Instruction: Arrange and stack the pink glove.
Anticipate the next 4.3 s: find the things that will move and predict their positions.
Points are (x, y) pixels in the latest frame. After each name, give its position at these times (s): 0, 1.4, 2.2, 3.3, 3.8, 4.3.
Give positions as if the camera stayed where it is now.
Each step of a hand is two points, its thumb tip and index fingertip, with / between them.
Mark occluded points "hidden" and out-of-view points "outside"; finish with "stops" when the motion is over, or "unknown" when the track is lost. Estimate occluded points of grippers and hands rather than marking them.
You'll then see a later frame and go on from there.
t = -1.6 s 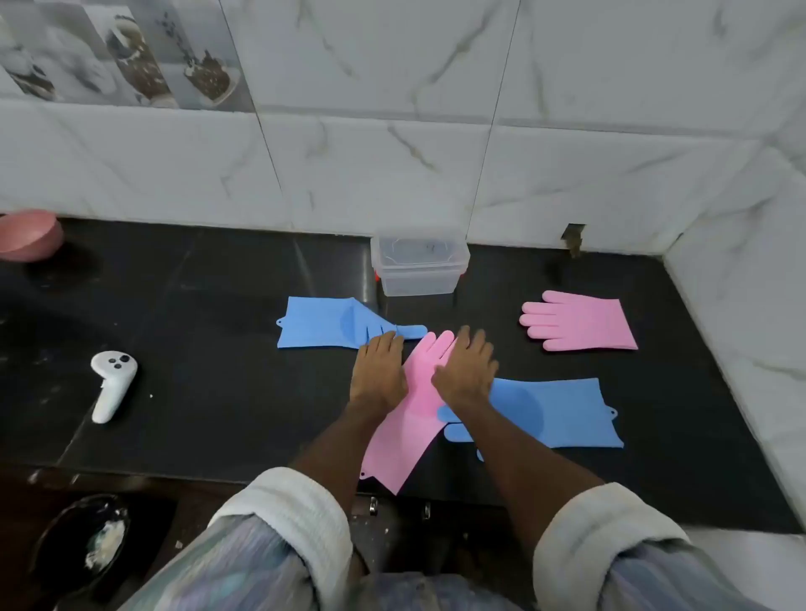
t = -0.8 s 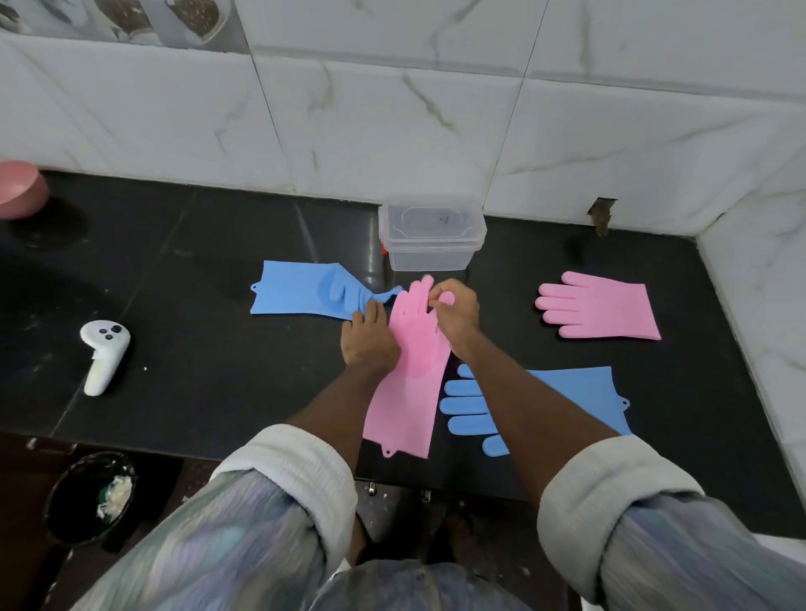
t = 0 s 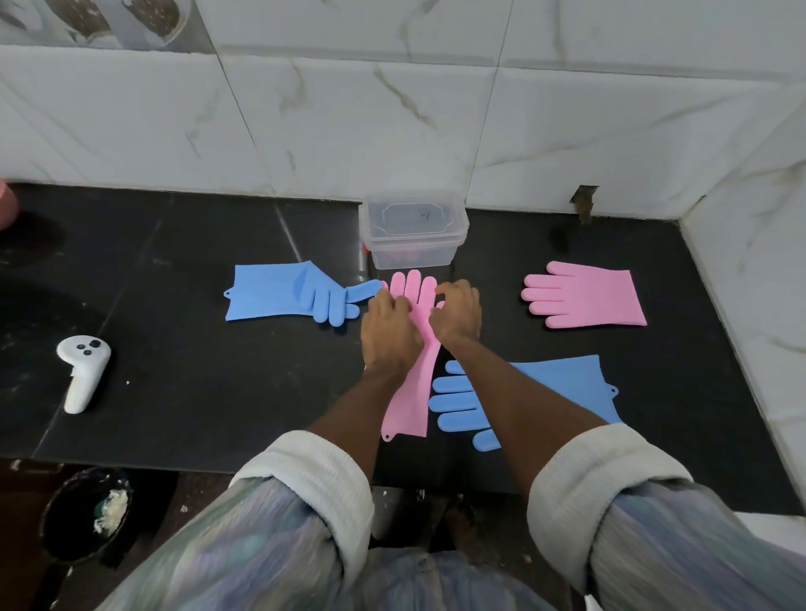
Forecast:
pink rubber glove: (418, 359) (409, 316) (409, 316) (409, 316) (409, 316) hidden
pink rubber glove: (587, 297) (517, 276) (373, 373) (408, 357) stops
left hand: (412, 318)/(405, 305) (486, 234)/(500, 239) (372, 330)/(391, 317) (390, 315)/(383, 296) (393, 315)/(385, 282) (375, 351)/(379, 320)
right hand: (443, 310)/(440, 290) (550, 279)/(544, 287) (397, 344)/(376, 354) (437, 347)/(437, 335) (434, 346)/(438, 333) (416, 372)/(439, 351)

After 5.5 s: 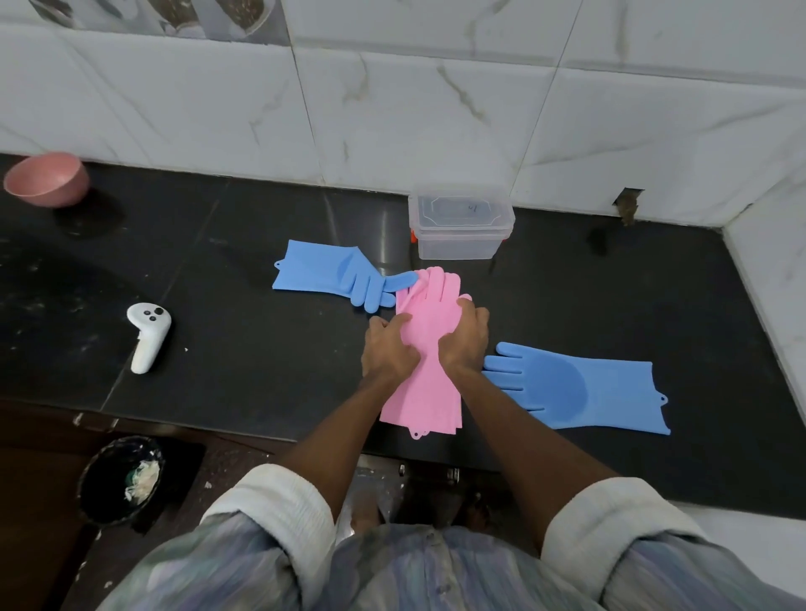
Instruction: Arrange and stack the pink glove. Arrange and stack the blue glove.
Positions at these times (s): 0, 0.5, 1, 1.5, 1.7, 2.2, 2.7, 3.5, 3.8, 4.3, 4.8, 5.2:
blue rubber glove: (340, 273) (340, 273) (335, 265) (401, 289) (448, 302) (511, 316) (473, 320) (483, 300) (483, 300) (488, 322) (517, 325) (532, 329)
blue rubber glove: (576, 391) (576, 391) (576, 391) (576, 391) (576, 391) (576, 391) (564, 380) (554, 340) (554, 343) (558, 338) stops
left hand: (412, 345)/(403, 316) (388, 304)/(389, 294) (356, 311)/(359, 272) (394, 254)/(382, 258) (439, 241)/(434, 263) (512, 294)/(514, 282) (448, 303)/(442, 271) (521, 332)/(504, 311) (516, 323)/(509, 304) (475, 301)/(460, 285) (502, 289)/(517, 291) (524, 286)/(523, 298)
right hand: (448, 334)/(463, 301) (417, 296)/(424, 272) (382, 291)/(382, 288) (434, 259)/(419, 261) (470, 260)/(453, 265) (558, 327)/(547, 331) (568, 321)/(563, 329) (580, 297)/(586, 286) (542, 315)/(537, 293) (509, 308)/(495, 295) (523, 273)/(511, 281) (554, 289)/(539, 290)

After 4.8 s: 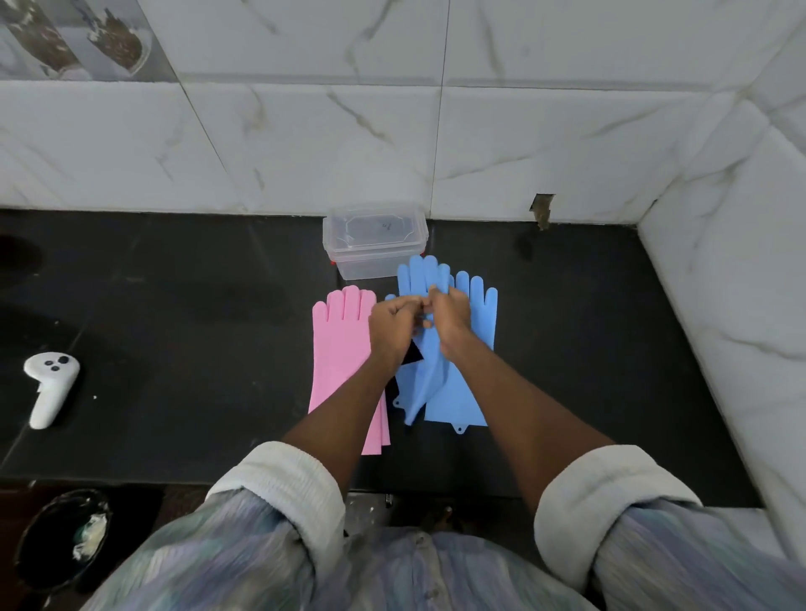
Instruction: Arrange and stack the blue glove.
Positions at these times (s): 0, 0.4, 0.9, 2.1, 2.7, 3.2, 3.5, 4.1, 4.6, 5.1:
blue rubber glove: (426, 340) (440, 343) (458, 333) (464, 355) (465, 356) (465, 356) (466, 357) (467, 340) stops
left hand: (411, 305)/(426, 306) (427, 302)/(434, 313) (447, 322)/(443, 314) (435, 373)/(431, 350) (423, 399)/(436, 398) (415, 403)/(435, 395) (422, 405)/(435, 397) (438, 378)/(424, 392) (442, 372)/(430, 394) (432, 390)/(454, 358)
right hand: (431, 288)/(422, 296) (463, 300)/(450, 302) (480, 300)/(481, 302) (480, 380)/(496, 358) (493, 412)/(489, 397) (515, 422)/(498, 404) (506, 405)/(503, 408) (502, 363)/(499, 365) (503, 365)/(508, 369) (512, 385)/(492, 365)

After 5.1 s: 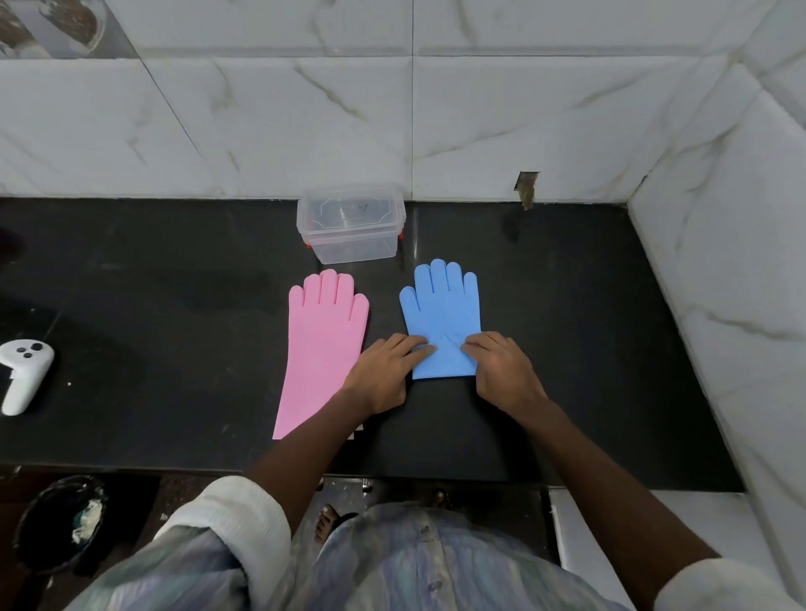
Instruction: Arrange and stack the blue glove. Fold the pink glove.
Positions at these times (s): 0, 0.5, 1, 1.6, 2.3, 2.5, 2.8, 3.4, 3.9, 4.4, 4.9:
blue rubber glove: (442, 322) (444, 316) (440, 328) (432, 326) stops
left hand: (407, 374)/(430, 341) (417, 349)/(432, 334) (429, 361)/(420, 340) (404, 314)/(400, 340) (425, 333)/(417, 302) (426, 331)/(418, 299) (419, 328)/(409, 297) (273, 409)/(289, 390) (283, 408)/(294, 396) (297, 433)/(305, 392) (293, 396)/(303, 381)
right hand: (490, 369)/(469, 349) (495, 355)/(478, 353) (477, 320)/(475, 329) (458, 303)/(468, 307) (435, 324)/(438, 290) (434, 321)/(440, 286) (430, 319)/(433, 283) (346, 396)/(355, 380) (347, 404)/(361, 389) (349, 393)/(343, 375) (356, 386)/(341, 374)

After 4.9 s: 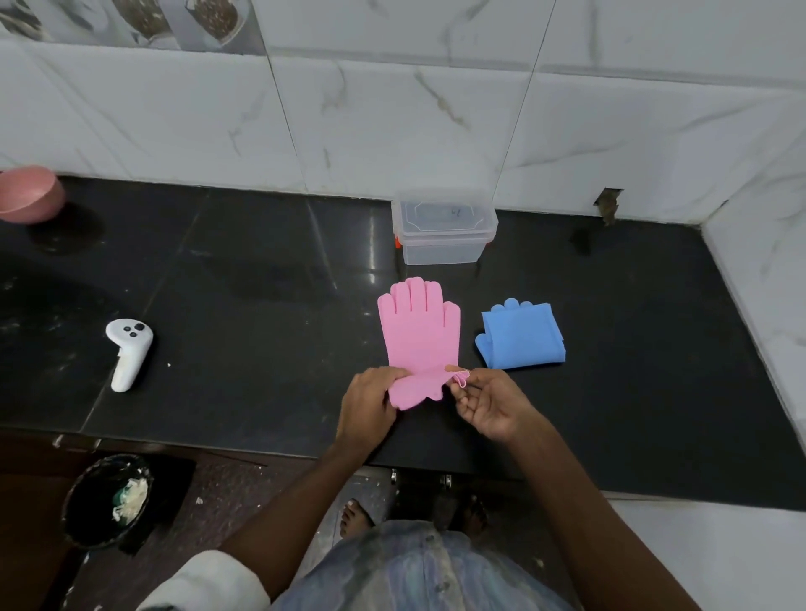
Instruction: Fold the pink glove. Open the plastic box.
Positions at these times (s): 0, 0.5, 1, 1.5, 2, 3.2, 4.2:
pink rubber glove: (421, 344) (420, 338) (418, 341) (419, 334) (422, 338) (414, 363) (421, 364)
clear plastic box with red clips: (443, 237) (443, 237) (443, 237) (443, 237) (443, 237) (443, 237) (446, 269)
clear plastic lid: (445, 215) (445, 215) (445, 215) (445, 215) (445, 215) (445, 215) (445, 253)
left hand: (396, 391)/(405, 377) (387, 350)/(384, 370) (387, 355)/(388, 348) (368, 368)/(397, 340) (402, 327)/(390, 351) (406, 343)/(408, 332) (399, 262)/(391, 262)
right hand: (461, 386)/(443, 373) (450, 359)/(457, 367) (449, 381)/(431, 354) (451, 366)/(435, 352) (457, 321)/(454, 312) (421, 351)/(422, 327) (496, 265)/(498, 267)

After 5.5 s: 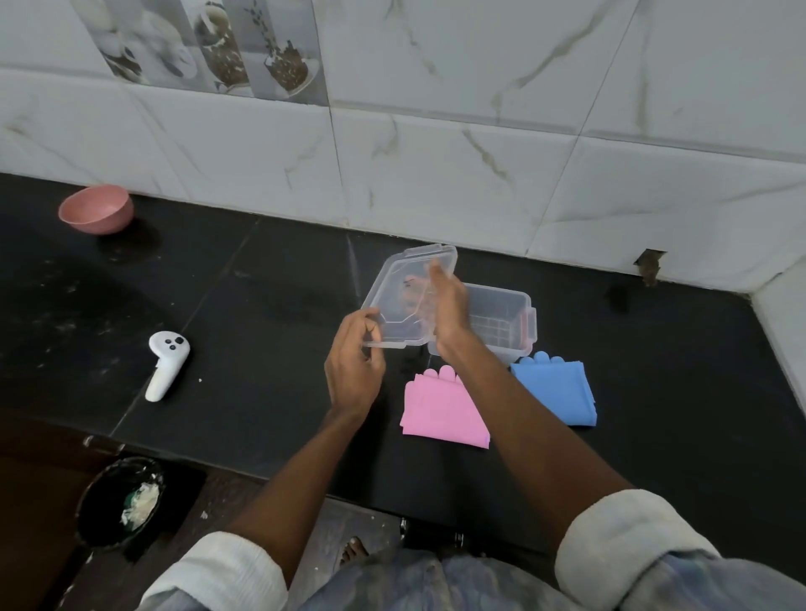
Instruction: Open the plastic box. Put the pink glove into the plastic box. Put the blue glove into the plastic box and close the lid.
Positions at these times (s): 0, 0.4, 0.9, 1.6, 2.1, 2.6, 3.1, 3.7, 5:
pink rubber glove: (441, 409) (441, 409) (441, 409) (444, 406) (450, 396) (481, 313) (473, 330) (475, 330) (471, 335)
clear plastic lid: (407, 296) (354, 327) (360, 333) stops
left hand: (368, 344)/(373, 340) (346, 378)/(350, 369) (391, 384)/(391, 375) (426, 385)/(408, 398) (427, 374)/(427, 384) (459, 292)/(452, 300) (459, 306)/(452, 309) (450, 313)/(453, 292) (534, 391)/(505, 383)
right hand: (430, 265)/(418, 276) (390, 352)/(378, 353) (430, 374)/(421, 366) (465, 399)/(484, 405) (466, 391)/(470, 382) (506, 311)/(497, 297) (491, 323)/(494, 319) (500, 325)/(489, 308) (559, 386)/(582, 379)

